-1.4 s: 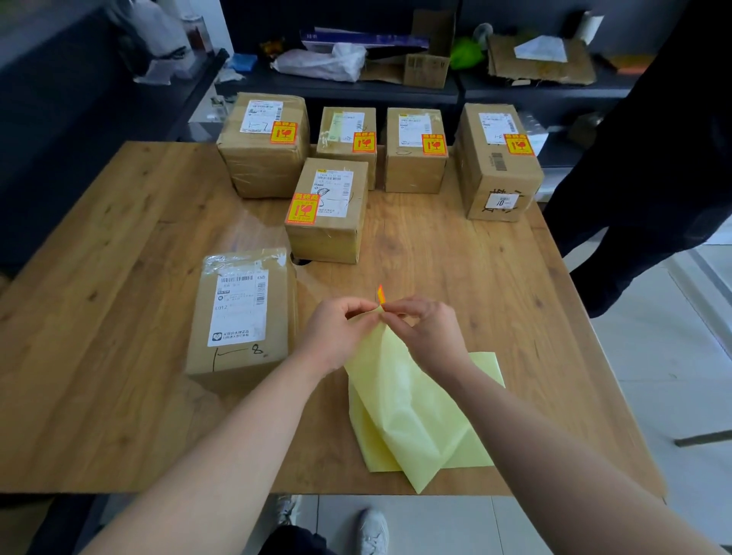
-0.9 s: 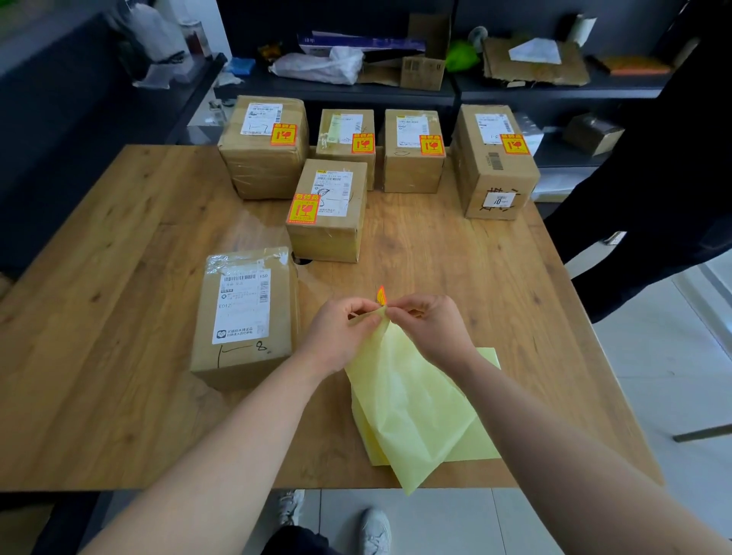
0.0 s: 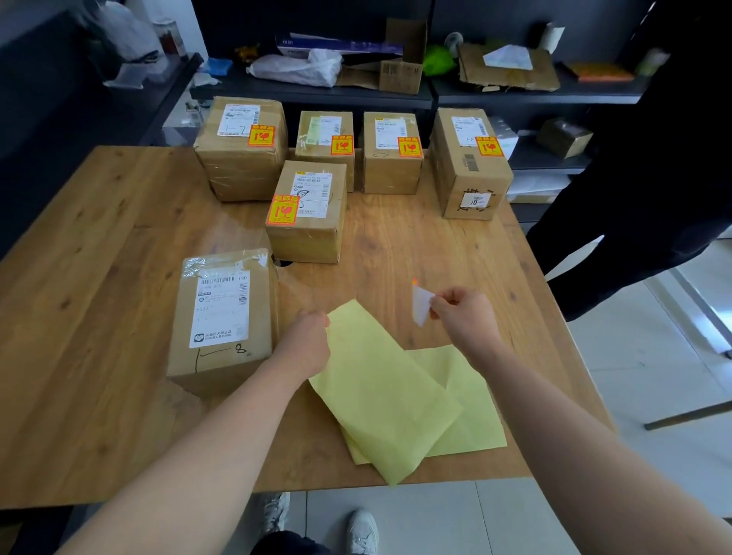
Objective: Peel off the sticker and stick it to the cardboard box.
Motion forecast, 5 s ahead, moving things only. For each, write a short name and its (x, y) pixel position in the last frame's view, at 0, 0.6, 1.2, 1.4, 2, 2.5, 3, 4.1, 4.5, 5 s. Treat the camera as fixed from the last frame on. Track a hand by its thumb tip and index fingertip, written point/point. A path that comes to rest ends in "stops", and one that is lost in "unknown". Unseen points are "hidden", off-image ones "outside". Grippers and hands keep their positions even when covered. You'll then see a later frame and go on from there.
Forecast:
yellow and red fragile sticker: (422, 303) (361, 314) (223, 343) (192, 340) (196, 338) (199, 339) (199, 337) (191, 343) stops
yellow sticker backing sheet: (383, 389) (391, 369) stops
left hand: (316, 337)/(326, 321) (342, 308)/(344, 312) (201, 342)/(197, 335) (176, 340)/(168, 331) (181, 335)/(156, 320) (183, 335)/(162, 320) (182, 336)/(161, 320) (184, 354)/(183, 311) stops
right hand: (437, 303)/(432, 311) (368, 292)/(370, 306) (237, 334)/(237, 343) (213, 335)/(204, 344) (211, 332)/(209, 345) (214, 334)/(214, 350) (214, 336)/(215, 348) (177, 352)/(192, 315) (183, 361)/(184, 319) (201, 367)/(202, 322)

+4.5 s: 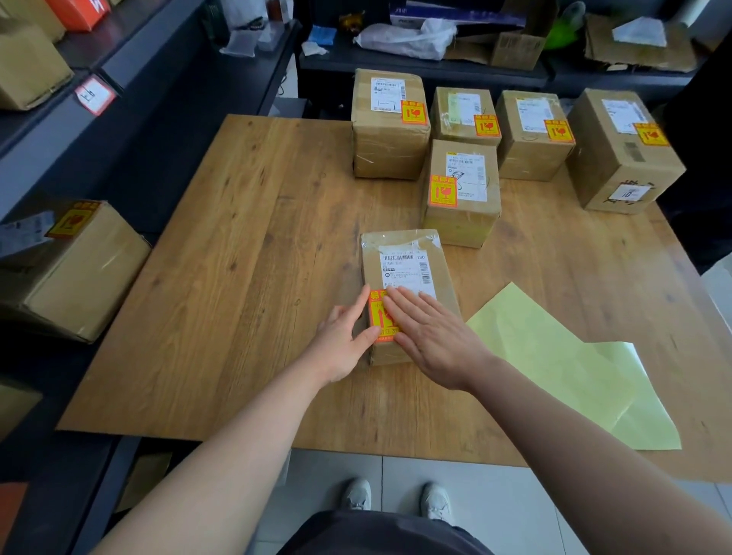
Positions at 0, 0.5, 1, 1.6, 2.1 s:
yellow and red fragile sticker: (384, 315) (389, 315) (392, 315) (369, 275) (358, 200)
cardboard box with white label and handwritten 8: (408, 294) (408, 294) (408, 294) (391, 260) (379, 194)
left hand: (376, 325)/(365, 284) (378, 323)/(370, 280) (388, 324)/(378, 286) (375, 294)/(364, 261) (358, 216)/(360, 193)
right hand: (395, 333)/(384, 293) (412, 340)/(402, 298) (435, 335)/(430, 287) (419, 290)/(426, 268) (391, 216)/(406, 210)

